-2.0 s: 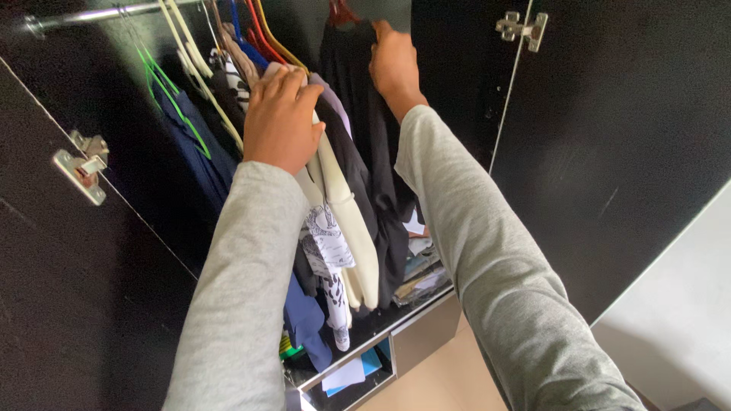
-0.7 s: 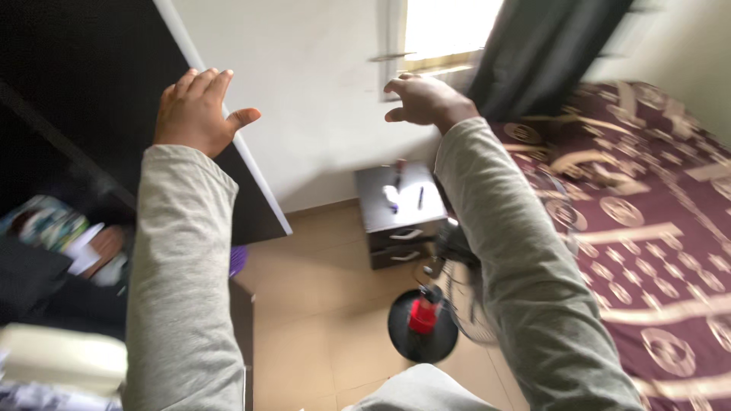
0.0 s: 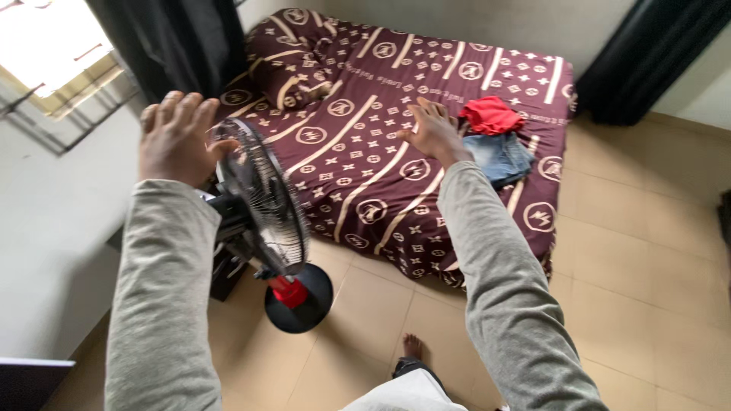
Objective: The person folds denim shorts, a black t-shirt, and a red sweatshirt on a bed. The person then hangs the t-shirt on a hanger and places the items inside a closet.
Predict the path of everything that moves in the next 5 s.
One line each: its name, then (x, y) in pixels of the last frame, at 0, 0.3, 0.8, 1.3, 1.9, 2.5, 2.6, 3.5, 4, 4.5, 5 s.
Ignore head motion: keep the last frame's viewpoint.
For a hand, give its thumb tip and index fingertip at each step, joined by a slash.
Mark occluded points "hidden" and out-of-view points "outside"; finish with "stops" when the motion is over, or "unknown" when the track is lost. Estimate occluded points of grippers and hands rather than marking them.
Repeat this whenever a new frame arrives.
folded red sweatshirt: (491, 115) (491, 115) (491, 115) (491, 115) (491, 115) (488, 113) (491, 103) (490, 146) (485, 154) (495, 142) (461, 89)
folded denim shorts: (500, 158) (500, 158) (500, 158) (500, 158) (500, 158) (500, 158) (500, 158) (515, 153) (506, 161) (479, 172) (444, 147)
left hand: (238, 144)/(208, 97) (366, 133)/(355, 92) (436, 127)/(430, 113) (452, 130)/(451, 117) (467, 153)/(467, 143) (466, 151)/(463, 145) (466, 146)/(462, 142) (468, 156)/(459, 159) (471, 162)/(460, 170) (484, 144)/(473, 142) (435, 98)/(429, 93)
right hand: (399, 136)/(413, 106) (498, 148)/(515, 125) (542, 148)/(556, 134) (521, 157)/(532, 151) (507, 134)/(518, 134) (503, 121)/(506, 123) (503, 109)/(504, 110) (509, 165)/(515, 166) (505, 165)/(519, 166) (509, 158)/(504, 159) (480, 95)/(462, 90)

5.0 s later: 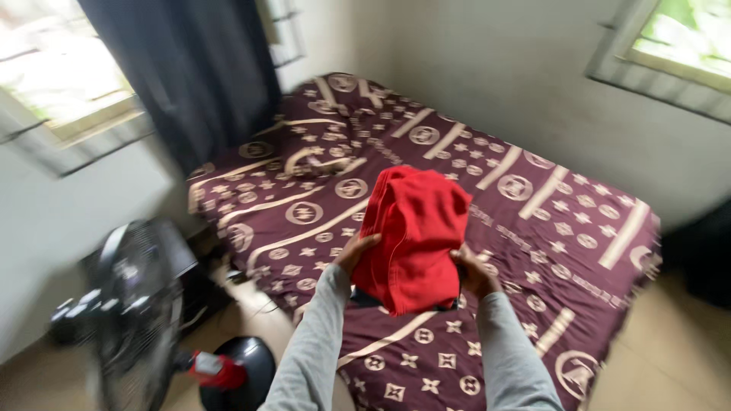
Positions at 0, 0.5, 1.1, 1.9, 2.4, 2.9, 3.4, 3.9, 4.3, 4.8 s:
folded red sweatshirt: (411, 237) (113, 231) outside outside outside outside outside outside stops
folded denim shorts: (383, 299) (239, 277) outside outside outside outside outside stops
left hand: (378, 236)/(386, 220) (41, 261)/(77, 233) outside outside outside outside outside outside outside unknown
right hand: (452, 243)/(441, 223) (212, 211)/(211, 170) outside outside outside outside outside outside outside outside

